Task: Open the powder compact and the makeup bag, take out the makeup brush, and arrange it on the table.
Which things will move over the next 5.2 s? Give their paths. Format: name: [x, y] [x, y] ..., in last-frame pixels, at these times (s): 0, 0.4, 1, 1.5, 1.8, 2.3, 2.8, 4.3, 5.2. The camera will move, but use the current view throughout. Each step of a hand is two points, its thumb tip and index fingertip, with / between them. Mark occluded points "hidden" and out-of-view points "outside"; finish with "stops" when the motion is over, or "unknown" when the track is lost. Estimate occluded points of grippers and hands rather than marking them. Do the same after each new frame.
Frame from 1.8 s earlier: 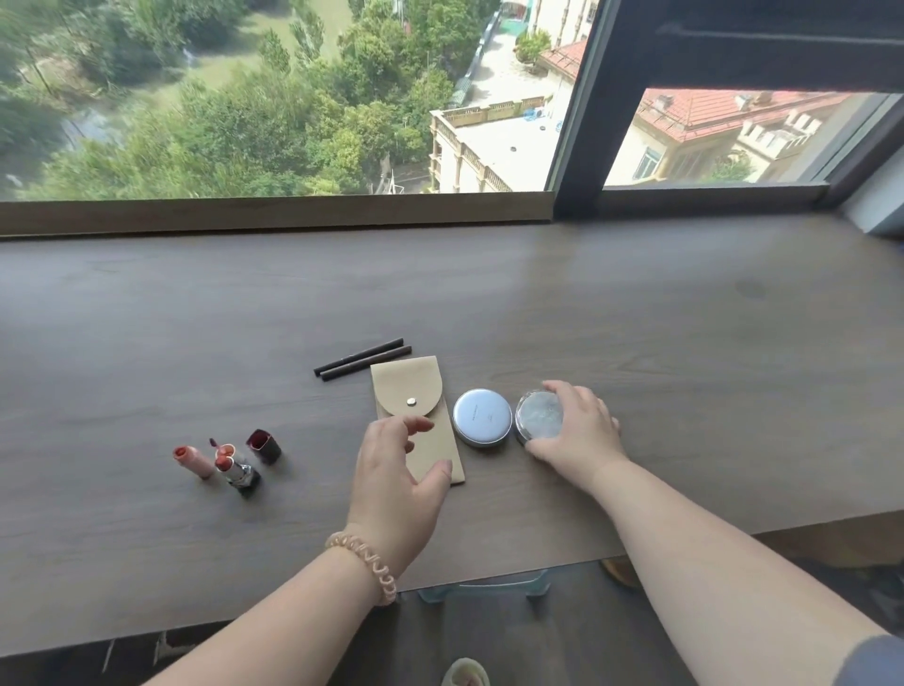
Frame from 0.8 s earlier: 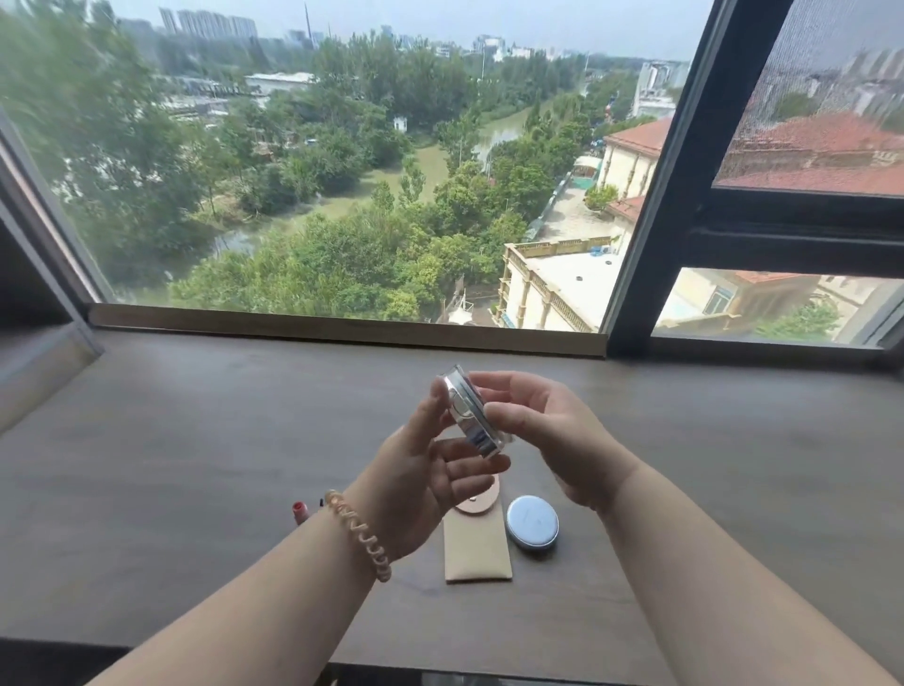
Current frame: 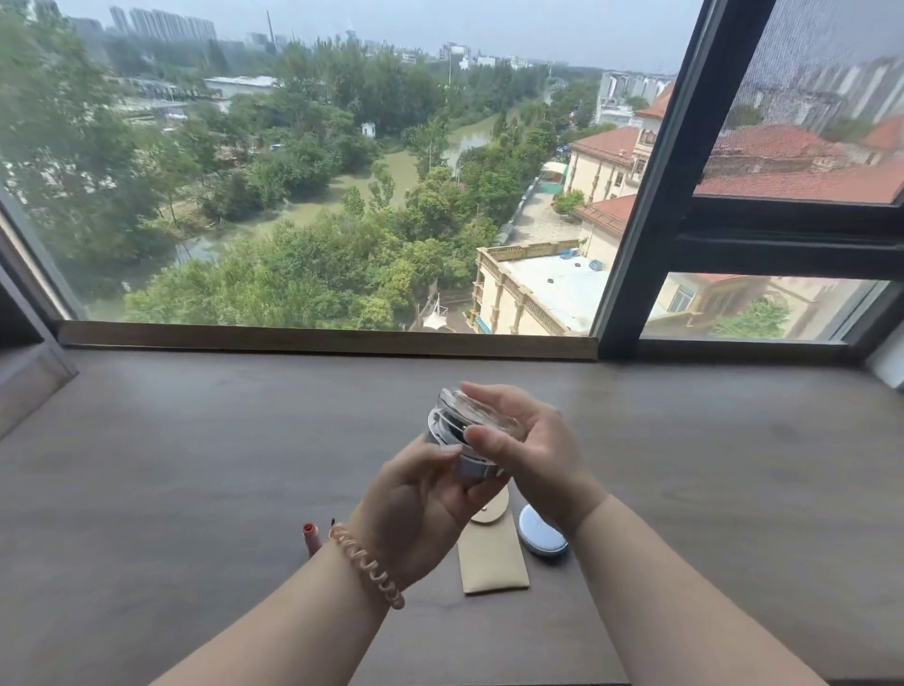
clear-lidded compact with black puff: [466, 434] [424, 527] [412, 552] stops
silver compact with pale puff: [542, 530] [542, 530] [542, 530] [542, 530] [542, 530] [542, 530] [546, 523] [513, 476] [476, 521]
beige makeup brush pouch: [490, 542] [490, 542] [490, 542] [490, 542] [485, 532] [487, 517] [635, 533] [643, 545] [643, 545]
left hand: [476, 449]/[499, 416] [423, 539]/[434, 535] [412, 573]/[402, 562] [416, 564]/[395, 559] [417, 566]/[391, 564] [431, 553]/[405, 547] [563, 539]/[528, 505] [531, 481]/[522, 458] [478, 525]/[498, 522]
right hand: [465, 431]/[461, 389] [420, 491]/[425, 487] [417, 487]/[421, 499] [419, 476]/[422, 492] [471, 485]/[495, 476] [480, 486]/[496, 485] [618, 507]/[624, 505] [535, 490]/[518, 468] [489, 507]/[475, 515]

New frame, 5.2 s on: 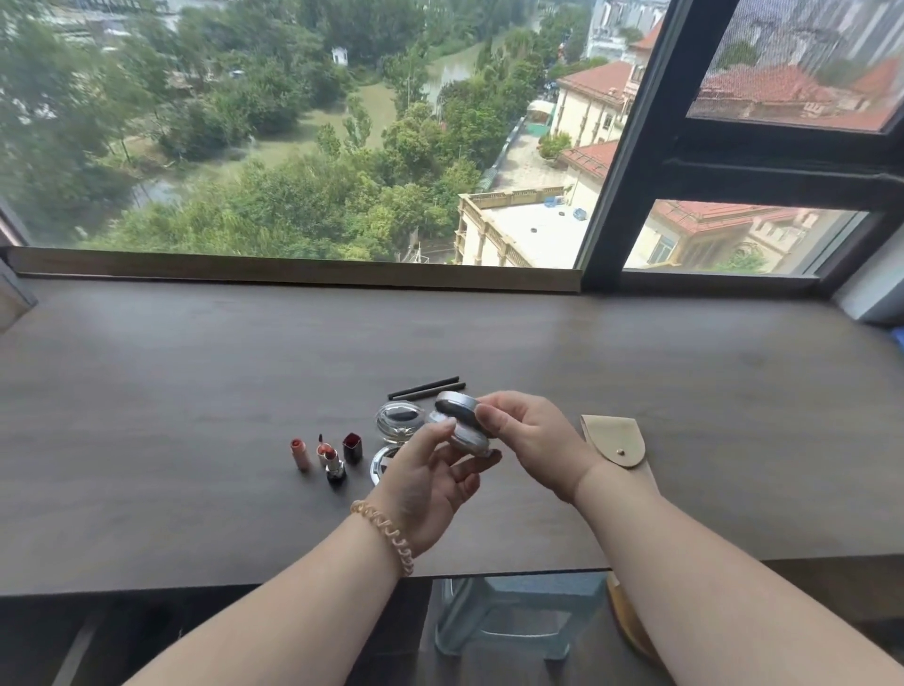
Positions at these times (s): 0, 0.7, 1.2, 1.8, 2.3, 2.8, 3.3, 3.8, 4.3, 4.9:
silver compact with pale puff: [462, 424] [484, 455] [480, 447] [477, 443] [487, 455] stops
pair of dark makeup pencils: [427, 389] [427, 389] [427, 389] [427, 389] [427, 386] [459, 385] [524, 371] [559, 409] [570, 395] [610, 382]
left hand: [465, 424]/[484, 423] [475, 483]/[478, 467] [468, 484]/[464, 466] [462, 473]/[449, 469] [443, 445]/[437, 437] [439, 424]/[437, 417] [497, 386]/[490, 381] [538, 436]/[530, 462] [538, 414]/[533, 461] [585, 401]/[580, 444]
right hand: [476, 409]/[462, 418] [478, 390]/[499, 414] [468, 390]/[485, 417] [461, 392]/[470, 420] [441, 374]/[440, 366] [471, 388]/[477, 391] [541, 365]/[542, 372] [569, 376]/[572, 376] [568, 346]/[549, 385] [601, 342]/[575, 381]

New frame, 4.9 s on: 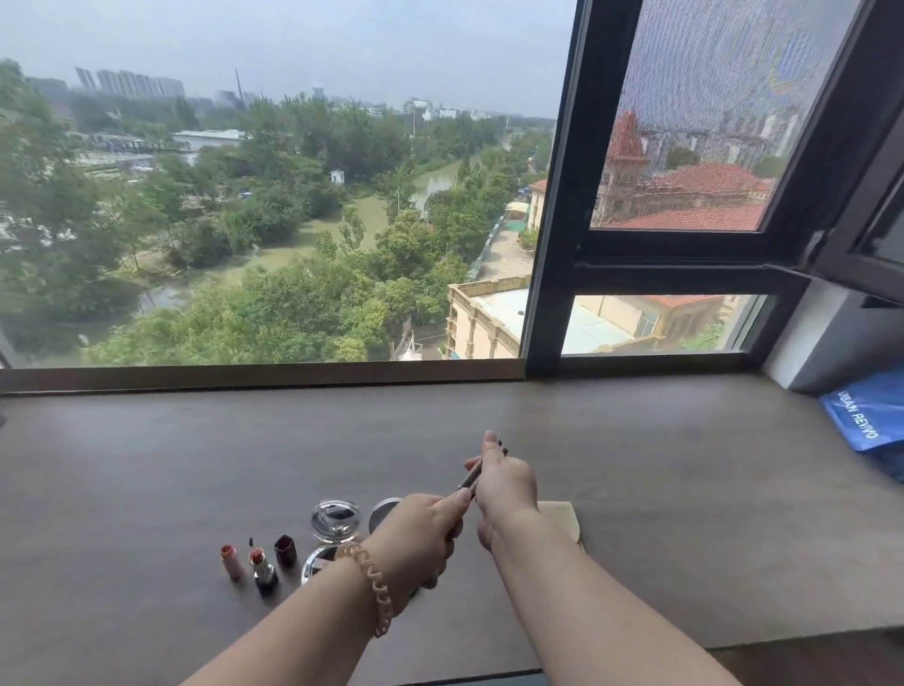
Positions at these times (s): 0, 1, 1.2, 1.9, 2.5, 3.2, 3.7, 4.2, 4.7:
pair of dark makeup pencils: [477, 471] [467, 451] [456, 468] [482, 511] [545, 488] [486, 470] [474, 459] [474, 469] [482, 473]
pair of dark pencil caps: hidden hidden hidden hidden hidden [400, 552] [453, 479] [454, 499] [459, 504]
left hand: [467, 489]/[454, 531] [458, 463]/[449, 501] [452, 481]/[443, 520] [418, 519]/[404, 557] [423, 554]/[403, 598] [404, 559]/[417, 568] [448, 479]/[447, 492] [456, 499]/[446, 502] [470, 509]/[450, 497]
right hand: [492, 432]/[467, 470] [474, 409]/[453, 451] [469, 427]/[450, 468] [466, 452]/[450, 497] [558, 473]/[546, 480] [495, 477]/[496, 468] [491, 491]/[475, 484] [468, 524]/[469, 492] [485, 511]/[480, 479]

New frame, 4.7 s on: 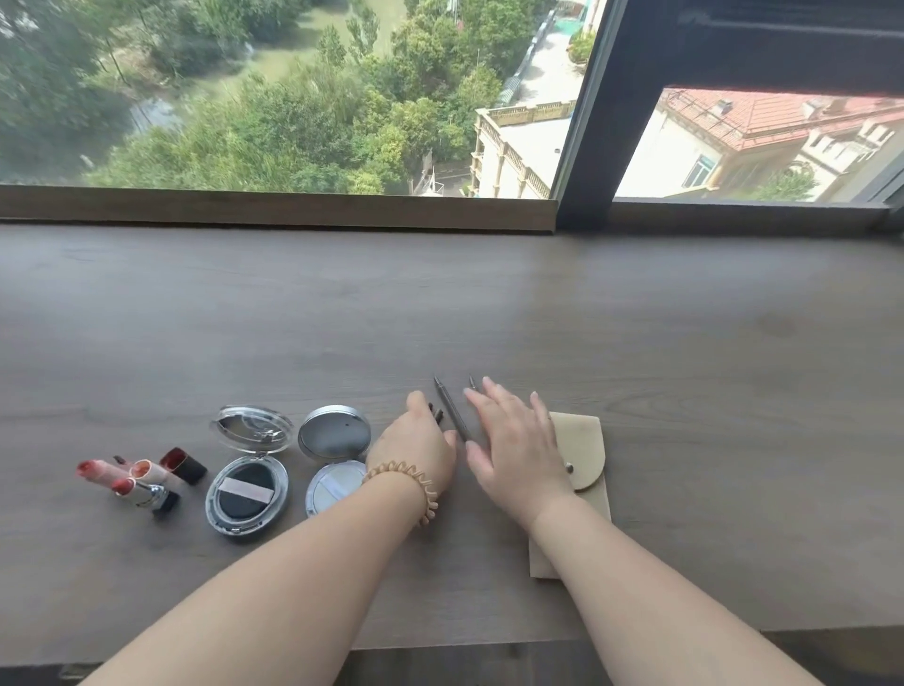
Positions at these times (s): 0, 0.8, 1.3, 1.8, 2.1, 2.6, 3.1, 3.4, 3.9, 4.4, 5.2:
beige makeup brush pouch: [576, 491] [555, 462] [425, 481] [351, 515] [305, 543] [285, 590] [223, 659] outside outside [318, 673] [483, 639]
set of makeup brushes: hidden hidden hidden hidden hidden [252, 519] [277, 538] [328, 530] [388, 521] [430, 514] [544, 475]
left hand: [449, 423]/[424, 403] [544, 458]/[536, 406] [418, 497]/[470, 408] [327, 525]/[378, 460] [288, 530]/[327, 487] outside/[293, 596] outside/[293, 585] outside/[281, 630] outside/[322, 602] outside/[347, 604] [483, 663]/[505, 589]
right hand: [469, 433]/[468, 385] [565, 401]/[568, 424] [430, 436]/[419, 381] [366, 420]/[355, 400] [309, 377]/[331, 406] [442, 304]/[465, 315] [230, 433]/[296, 471] [167, 501]/[277, 510] [239, 495]/[288, 600] [383, 403]/[443, 483] [554, 382]/[566, 402]

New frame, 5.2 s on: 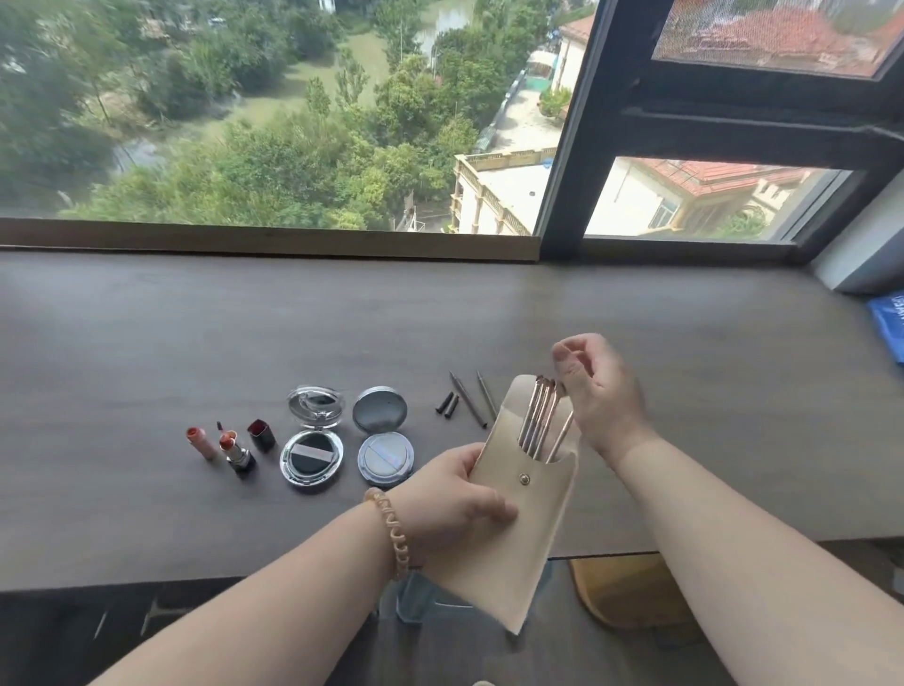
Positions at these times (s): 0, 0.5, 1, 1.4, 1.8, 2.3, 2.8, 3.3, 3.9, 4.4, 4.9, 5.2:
clear-lidded compact with black puff: [311, 457] [311, 457] [311, 457] [311, 457] [311, 457] [316, 449] [348, 435] [356, 412] stops
silver compact with pale puff: [386, 457] [386, 457] [386, 457] [386, 457] [386, 457] [380, 452] [401, 432] [408, 410] stops
beige makeup brush pouch: [511, 509] [563, 472] [565, 464] stops
pink lip gloss tube and applicator: [212, 443] [212, 443] [212, 443] [212, 443] [212, 443] [212, 443] [212, 443] [212, 443] [212, 443] [218, 436] [246, 416] [255, 413]
red lipstick with dark cap: [249, 447] [249, 447] [249, 447] [249, 447] [249, 447] [249, 447] [249, 447] [249, 447] [249, 447] [252, 442] [283, 422] [288, 415]
left hand: [514, 513]/[524, 477] [563, 469]/[535, 455] [564, 466]/[532, 457] [503, 461]/[483, 449] [340, 479]/[308, 461] [326, 476]/[310, 438] [366, 445]/[332, 424] [377, 423]/[343, 395] [210, 464]/[191, 416] [240, 449]/[235, 435] [259, 429]/[256, 420] [272, 421]/[267, 413]
right hand: [550, 343]/[557, 361] [573, 446]/[581, 414] [574, 448]/[577, 422] [545, 450]/[542, 429] [412, 470]/[433, 430] [358, 468]/[397, 422] [384, 446]/[415, 404] [392, 420]/[423, 388] [210, 479]/[275, 412] [227, 462]/[259, 429] [259, 441]/[284, 416] [264, 431]/[286, 411]

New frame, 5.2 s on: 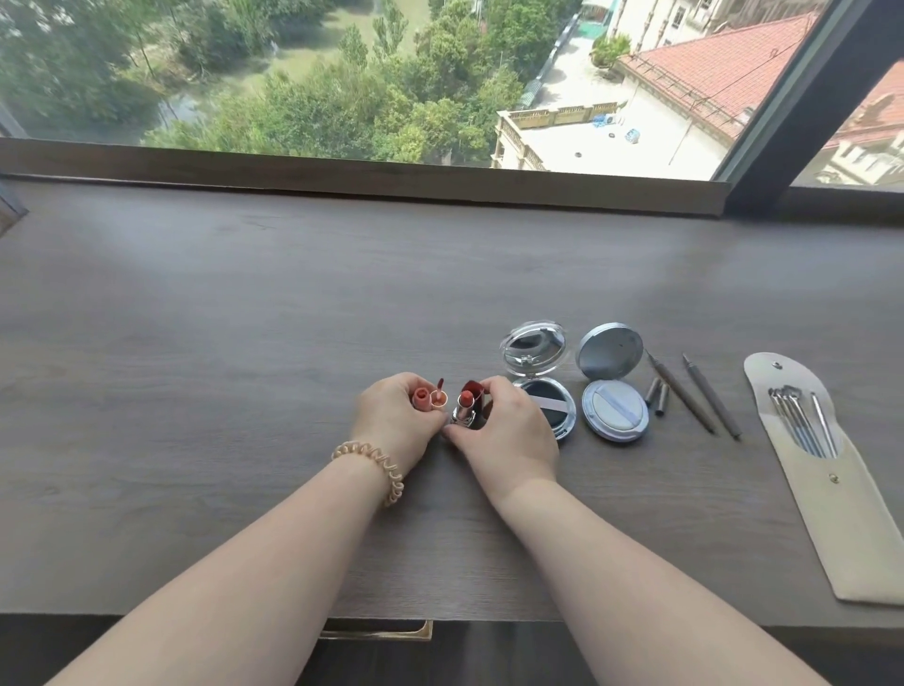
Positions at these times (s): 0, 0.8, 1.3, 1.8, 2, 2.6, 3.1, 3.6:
beige makeup brush pouch: [831, 482] [831, 482] [831, 482] [831, 482] [831, 482] [831, 482] [794, 460] [739, 432]
pair of dark makeup pencils: [698, 395] [698, 395] [699, 389] [726, 408] [733, 411] [769, 421] [810, 409] [810, 409]
pair of dark pencil caps: [658, 396] [658, 396] [664, 388] hidden hidden hidden [685, 417] [685, 417]
left hand: [445, 409]/[443, 400] [453, 405]/[403, 353] [680, 414]/[675, 406] [681, 442]/[675, 428] [691, 454]/[687, 421] [726, 447]/[702, 398] [835, 504]/[784, 432] [768, 468]/[728, 412]
right hand: [443, 424]/[467, 398] [539, 480]/[568, 415] [700, 397]/[709, 395] [703, 427]/[707, 430] [722, 425]/[711, 425] [737, 405]/[730, 400] [811, 478]/[814, 425] [753, 451]/[764, 398]

